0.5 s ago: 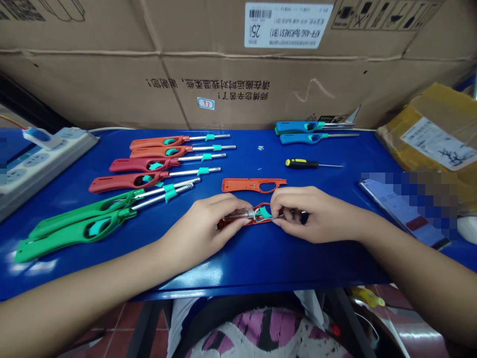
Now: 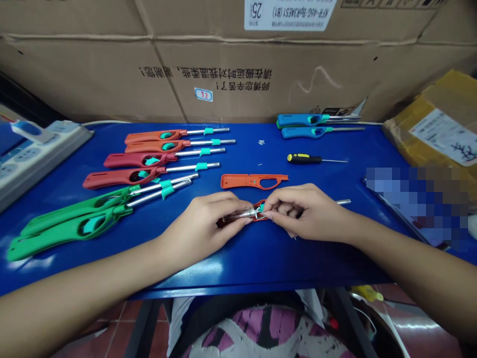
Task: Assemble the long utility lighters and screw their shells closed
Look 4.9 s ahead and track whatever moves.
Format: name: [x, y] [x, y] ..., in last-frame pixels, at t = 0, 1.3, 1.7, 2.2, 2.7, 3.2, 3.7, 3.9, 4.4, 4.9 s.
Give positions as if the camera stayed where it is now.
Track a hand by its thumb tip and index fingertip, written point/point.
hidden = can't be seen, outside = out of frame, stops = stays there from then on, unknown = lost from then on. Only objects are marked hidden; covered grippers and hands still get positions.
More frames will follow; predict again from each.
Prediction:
left hand: [248, 221]/[256, 212] [250, 221]/[258, 214] [250, 222]/[260, 215] [251, 226]/[263, 217] [252, 228]/[263, 220] [250, 225]/[261, 215] [251, 224]/[260, 214] stops

